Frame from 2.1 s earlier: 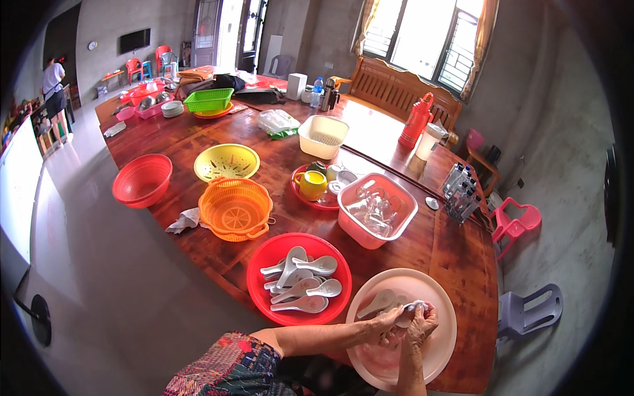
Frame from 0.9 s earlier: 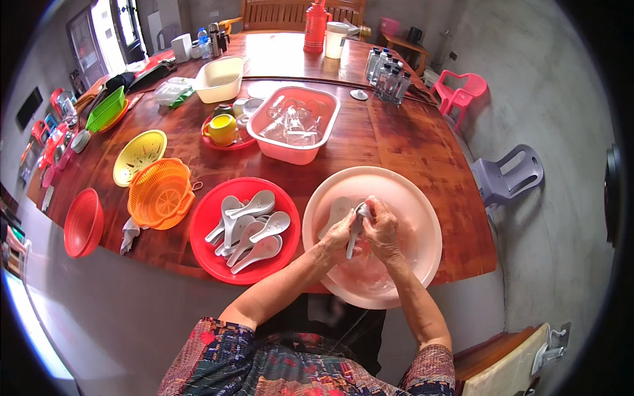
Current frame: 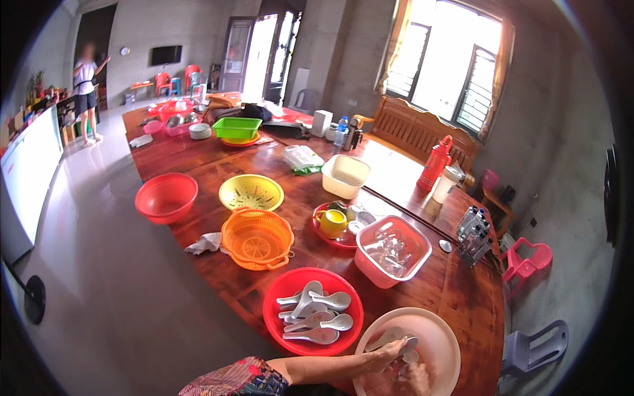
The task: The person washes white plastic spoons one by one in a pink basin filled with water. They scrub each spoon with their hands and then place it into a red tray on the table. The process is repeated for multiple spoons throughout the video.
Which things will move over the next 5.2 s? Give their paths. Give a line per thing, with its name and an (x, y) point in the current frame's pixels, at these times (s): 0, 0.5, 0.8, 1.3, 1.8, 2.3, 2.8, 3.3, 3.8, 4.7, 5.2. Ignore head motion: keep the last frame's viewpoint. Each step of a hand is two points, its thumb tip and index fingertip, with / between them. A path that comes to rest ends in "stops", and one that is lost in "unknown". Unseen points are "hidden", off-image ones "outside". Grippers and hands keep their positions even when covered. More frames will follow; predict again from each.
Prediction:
white plastic soup spoon: (405, 346) (401, 358) (402, 349) (400, 352) (403, 360) (397, 357) (400, 352) (396, 344) (399, 360) (399, 349) (397, 354)
left hand: (407, 338)/(412, 348) (413, 342)/(419, 350) (405, 338)/(410, 346) (410, 340)/(415, 343) (414, 344)/(422, 348) (409, 347)/(413, 353) (406, 342)/(409, 350) (399, 332)/(402, 336) (413, 348)/(412, 359) (404, 339)/(414, 349) (404, 347)/(405, 346)
right hand: (405, 373)/(406, 371) (412, 351)/(413, 349) (393, 362)/(393, 360) (393, 360)/(393, 359) (412, 353)/(413, 352) (405, 357)/(409, 341) (430, 333)/(438, 320) (383, 380)/(391, 369) (413, 354)/(418, 347) (403, 349)/(405, 345) (394, 380)/(400, 374)

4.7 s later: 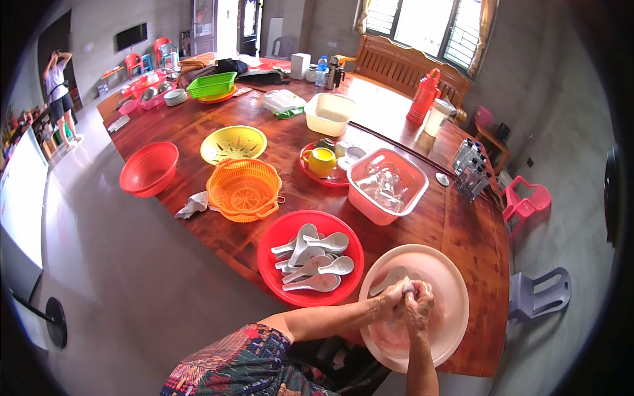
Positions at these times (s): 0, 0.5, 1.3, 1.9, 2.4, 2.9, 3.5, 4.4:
white plastic soup spoon: (404, 291) (404, 296) (404, 294) (408, 296) (403, 261) (333, 255) (338, 263) (338, 263)
small white washing cloth: (409, 290) (410, 287) (411, 281) (408, 315) (393, 321) hidden hidden (424, 291)
left hand: (409, 280)/(420, 290) (410, 289)/(411, 287) (415, 276)/(421, 288) (410, 275)/(421, 281) (404, 272)/(409, 258) (323, 268)/(327, 257) (399, 305)/(408, 294) (420, 312)/(426, 309)
right hand: (409, 291)/(411, 286) (403, 324)/(409, 317) (417, 288)/(420, 282) (397, 313)/(408, 304) (391, 322)/(393, 319) (411, 302)/(415, 292) (391, 315)/(389, 307) (431, 290)/(433, 289)

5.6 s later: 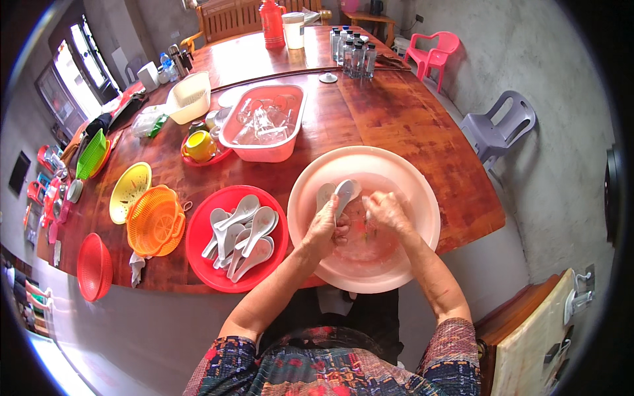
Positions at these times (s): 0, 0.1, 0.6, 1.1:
white plastic soup spoon: (343, 197) (337, 201) (335, 212) (336, 199)
small white washing cloth: (368, 210) (363, 207) (340, 194) (331, 209)
right hand: (369, 202)/(372, 201) (369, 223)/(371, 217) (348, 191)/(347, 187) (337, 217)/(334, 211)

